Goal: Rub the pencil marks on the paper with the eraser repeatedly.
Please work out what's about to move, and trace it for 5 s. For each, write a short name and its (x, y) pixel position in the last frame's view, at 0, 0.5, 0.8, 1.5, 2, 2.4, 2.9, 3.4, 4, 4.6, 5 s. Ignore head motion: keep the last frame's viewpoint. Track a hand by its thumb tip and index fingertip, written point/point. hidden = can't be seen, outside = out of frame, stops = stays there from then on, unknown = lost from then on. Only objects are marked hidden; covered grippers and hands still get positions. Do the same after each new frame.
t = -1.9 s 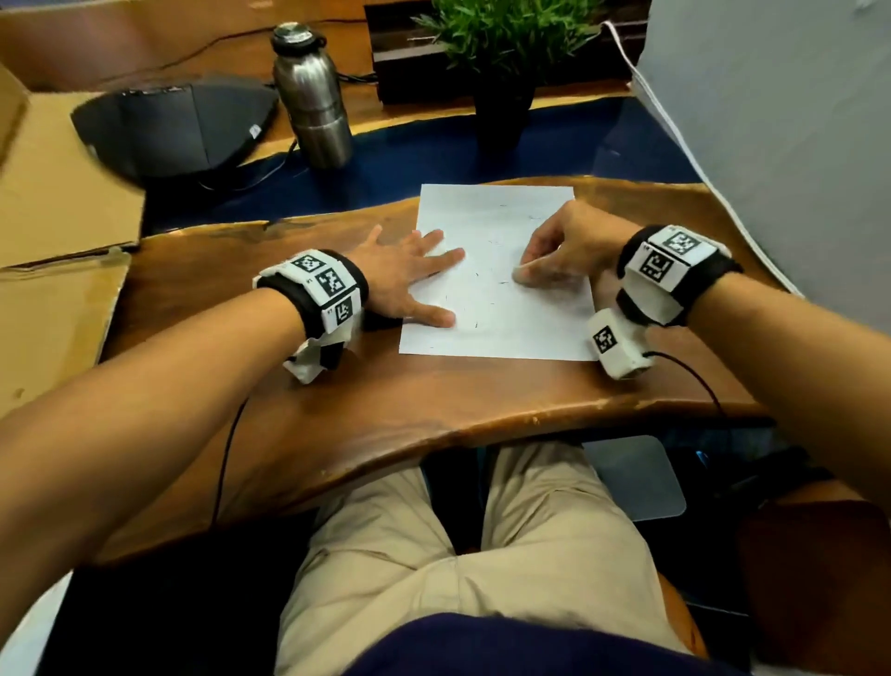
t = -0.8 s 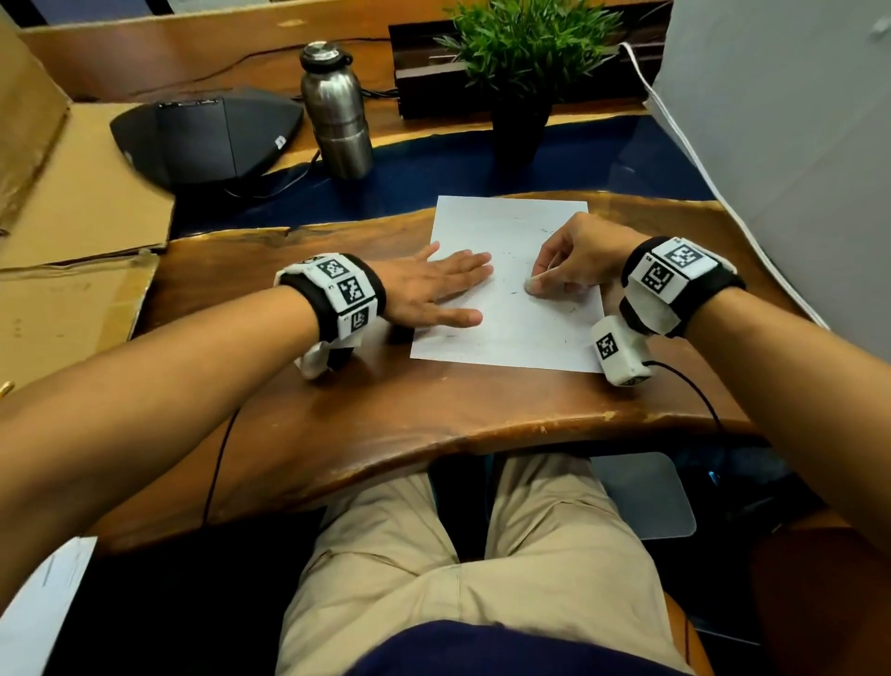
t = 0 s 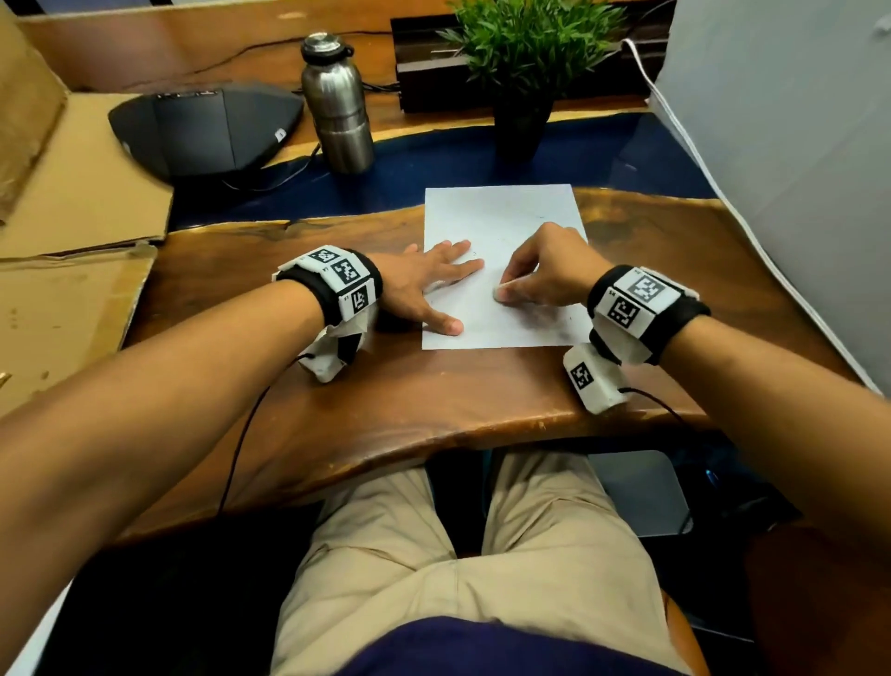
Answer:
white sheet of paper: (503, 263) (498, 258) (496, 257) (498, 258) (497, 256) (500, 257) (449, 262) (452, 254) stops
white eraser with blue sleeve: (500, 295) (465, 306) (466, 301) (469, 327) (483, 296) (481, 328) (527, 289) (526, 287) (492, 328) (491, 318) (491, 311)
left hand: (460, 331)/(479, 258) (461, 346)/(473, 263) (458, 351)/(474, 263) (458, 351)/(472, 259) (459, 351)/(475, 260) (459, 350)/(474, 258) (458, 340)/(427, 297) (495, 349)/(514, 262) (491, 355)/(513, 263) stops
right hand: (495, 295)/(504, 291) (460, 306)/(468, 300) (462, 304)/(469, 298) (465, 328)/(471, 320) (479, 298)/(486, 291) (478, 323)/(482, 314) (519, 291)/(529, 287) (518, 282)/(526, 279) (491, 327)/(496, 320) (483, 332)/(487, 325) (491, 310)/(498, 302)

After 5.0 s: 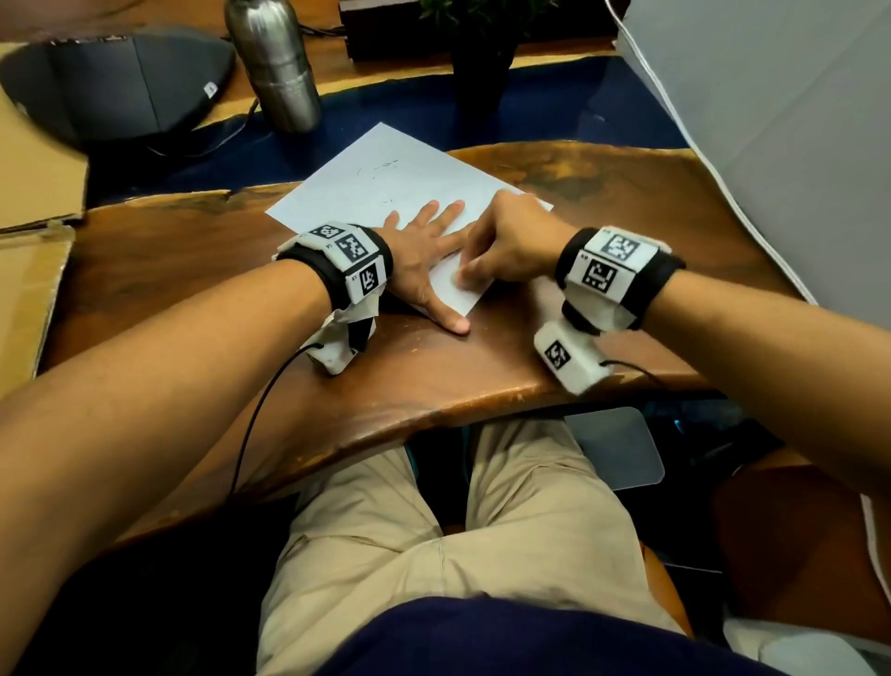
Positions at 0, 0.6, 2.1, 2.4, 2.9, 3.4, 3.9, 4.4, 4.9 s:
white sheet of paper: (412, 219) (410, 218) (405, 232) (405, 233) (404, 232) (405, 233) (406, 234) (405, 233) (402, 242)
white eraser with blue sleeve: (461, 280) hidden hidden (510, 245) (459, 302) (501, 239) (507, 239) (513, 240) (519, 241)
left hand: (466, 331)/(480, 224) (465, 333)/(479, 222) (447, 326)/(487, 211) (447, 327)/(488, 212) (449, 328)/(487, 214) (446, 329)/(488, 214) (447, 330)/(486, 215) (446, 336)/(486, 215) (479, 303)/(495, 219)
right hand: (461, 278)/(468, 270) (452, 295)/(457, 287) (473, 286)/(477, 282) (502, 247)/(509, 242) (462, 299)/(467, 296) (492, 240)/(500, 234) (471, 267)/(476, 263) (448, 299)/(457, 297) (508, 236)/(517, 235)

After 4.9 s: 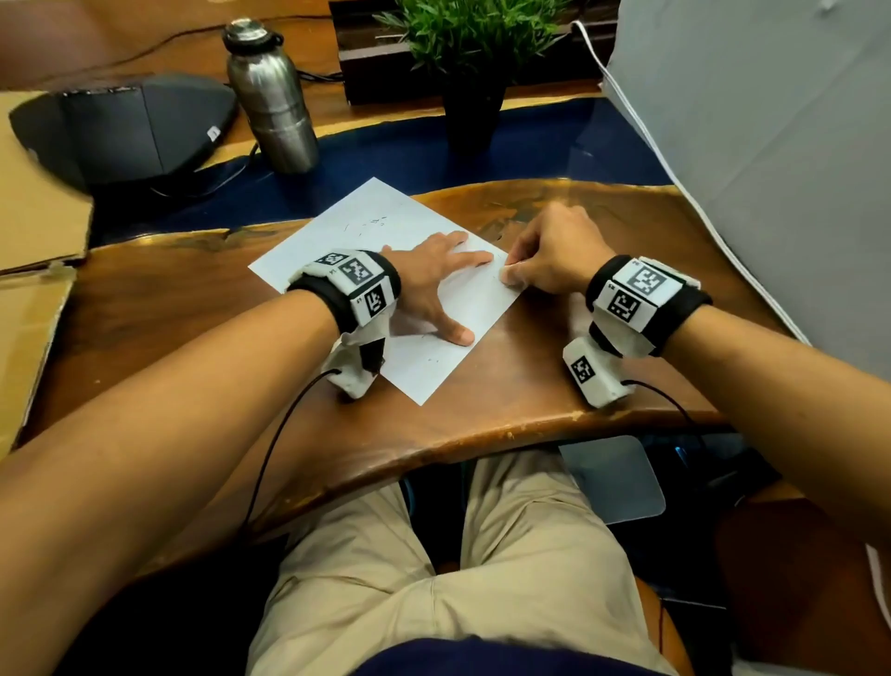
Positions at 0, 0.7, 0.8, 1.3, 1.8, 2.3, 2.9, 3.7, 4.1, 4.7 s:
white eraser with blue sleeve: (508, 277) (480, 306) (508, 271) (514, 261) (494, 276) (466, 310) (516, 253) (516, 260) (504, 286) (489, 268)
left hand: (470, 339)/(485, 255) (464, 356)/(482, 249) (463, 357)/(483, 249) (462, 358)/(482, 249) (464, 358)/(482, 249) (464, 360)/(479, 250) (461, 362)/(478, 247) (459, 363)/(476, 249) (460, 361)/(477, 248) (468, 358)/(472, 250)
right hand: (498, 273)/(507, 271) (481, 300)/(488, 299) (501, 269)/(511, 270) (513, 262)/(519, 266) (489, 279)/(495, 282) (470, 306)/(479, 307) (516, 253)/(524, 258) (512, 259)/(525, 260) (502, 282)/(515, 281) (490, 267)/(504, 269)

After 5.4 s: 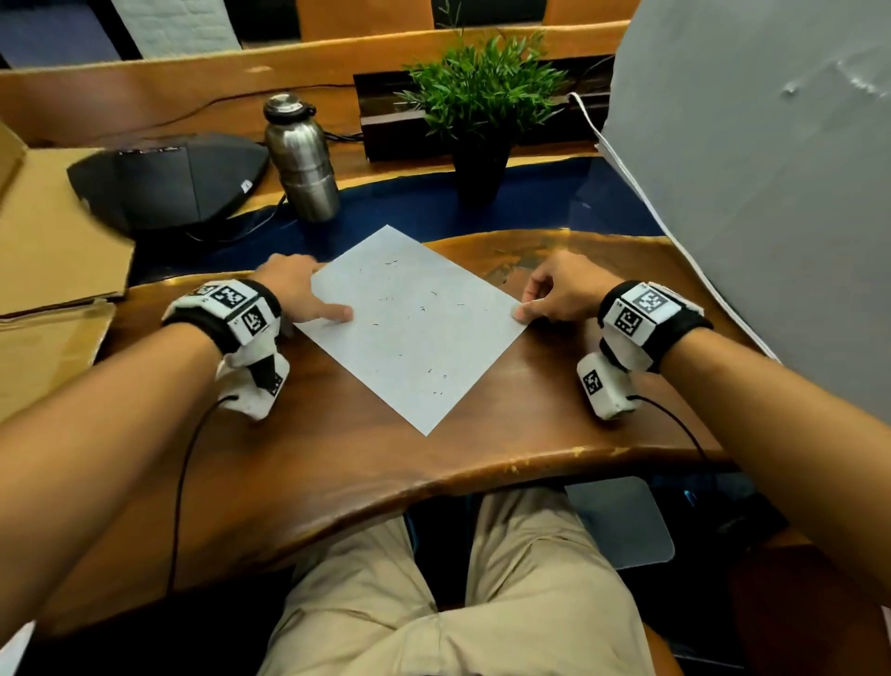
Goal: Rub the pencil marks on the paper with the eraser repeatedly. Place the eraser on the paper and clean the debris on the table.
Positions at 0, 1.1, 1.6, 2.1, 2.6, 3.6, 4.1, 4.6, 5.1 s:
white sheet of paper: (406, 319) (407, 323) (409, 316) (411, 312) (454, 214) (480, 194) (424, 201) (316, 291) (206, 348)
white eraser with blue sleeve: (519, 314) (520, 317) (521, 316) (521, 314) (559, 165) (577, 227) (524, 204) (443, 264) (285, 345)
left hand: (355, 313)/(317, 280) (349, 317)/(303, 295) (348, 305)/(314, 279) (360, 310)/(367, 289) (400, 226)/(414, 204) (409, 219)/(425, 217) (346, 239)/(361, 230) (228, 280)/(249, 279) (174, 337)/(143, 302)
right hand: (515, 314)/(527, 313) (513, 316)/(517, 307) (513, 313)/(518, 302) (515, 313)/(519, 302) (550, 154)/(552, 158) (561, 200)/(567, 201) (510, 160)/(518, 172) (416, 225)/(431, 240) (245, 335)/(267, 312)

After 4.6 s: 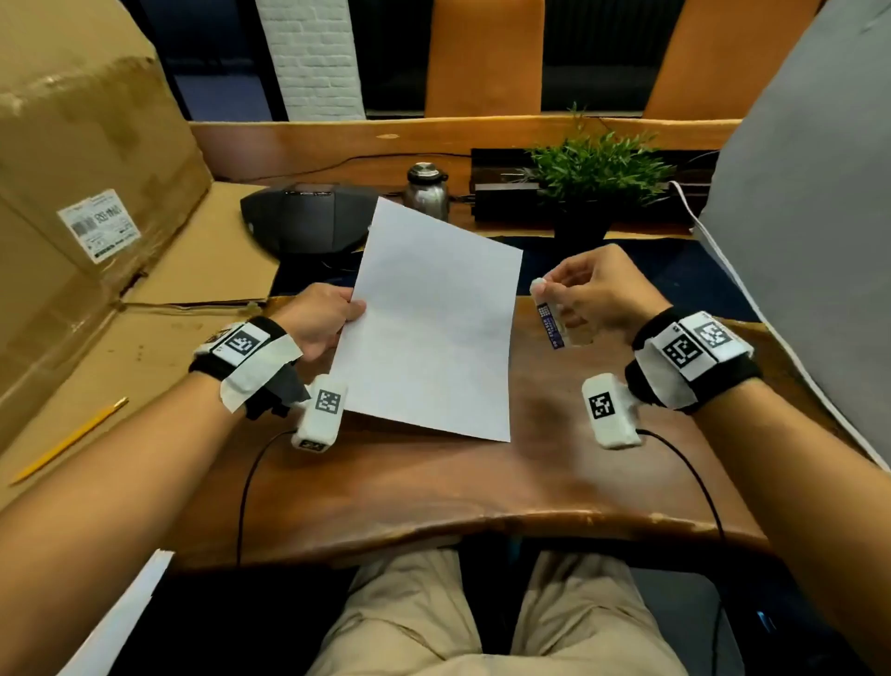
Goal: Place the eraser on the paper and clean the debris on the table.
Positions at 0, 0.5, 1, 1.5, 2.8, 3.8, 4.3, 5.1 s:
white sheet of paper: (432, 323) (333, 356) (322, 346) (328, 345) (345, 335) stops
white eraser with blue sleeve: (548, 316) (389, 366) (357, 362) stops
left hand: (362, 303)/(377, 305) (308, 342)/(289, 310) (335, 387)/(312, 334) (368, 383)/(350, 318) (575, 462)/(545, 383) (574, 492)/(510, 404) (516, 508)/(461, 412) (594, 474)/(551, 393)
right hand: (530, 280)/(540, 295) (359, 351)/(377, 335) (334, 345)/(361, 329) (586, 341)/(619, 367) (759, 447)/(767, 460) (759, 446)/(770, 469) stops

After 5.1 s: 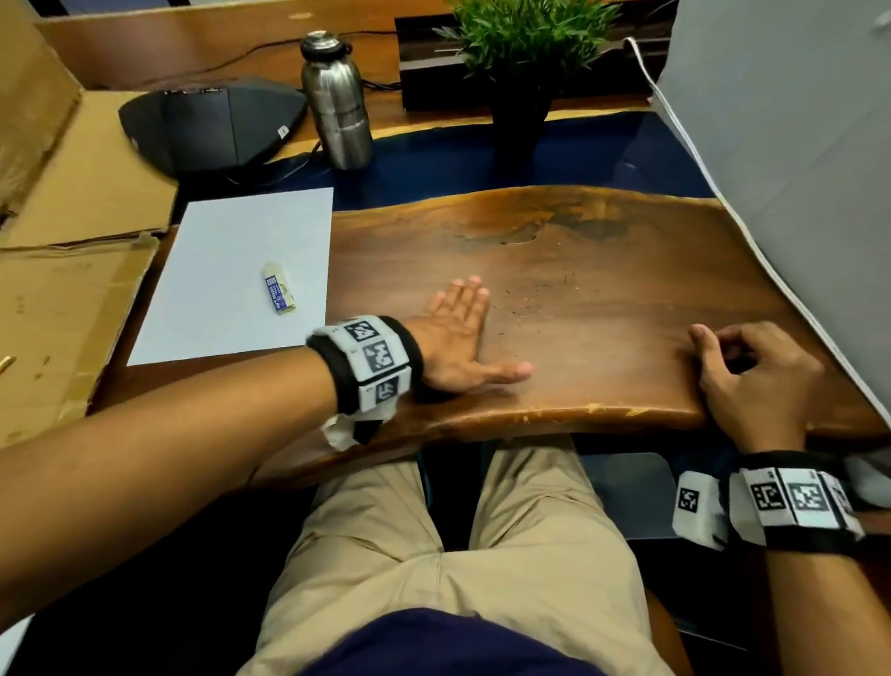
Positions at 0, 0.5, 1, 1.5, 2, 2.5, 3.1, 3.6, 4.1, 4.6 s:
left hand: (528, 373)/(489, 296) (500, 349)/(459, 269) (541, 284)/(513, 237) (599, 340)/(601, 275) (581, 300)/(568, 231) (604, 265)/(577, 209) (682, 349)/(695, 290) (686, 396)/(697, 328) (580, 398)/(502, 303) (581, 322)/(509, 264)
right hand: (701, 327)/(712, 349) (699, 326)/(709, 347) (686, 332)/(702, 342) (691, 336)/(697, 344) (697, 331)/(697, 346) (700, 332)/(698, 342) (761, 321)/(737, 314) (779, 319)/(747, 312) (752, 319)/(732, 318) (754, 317)/(735, 319)

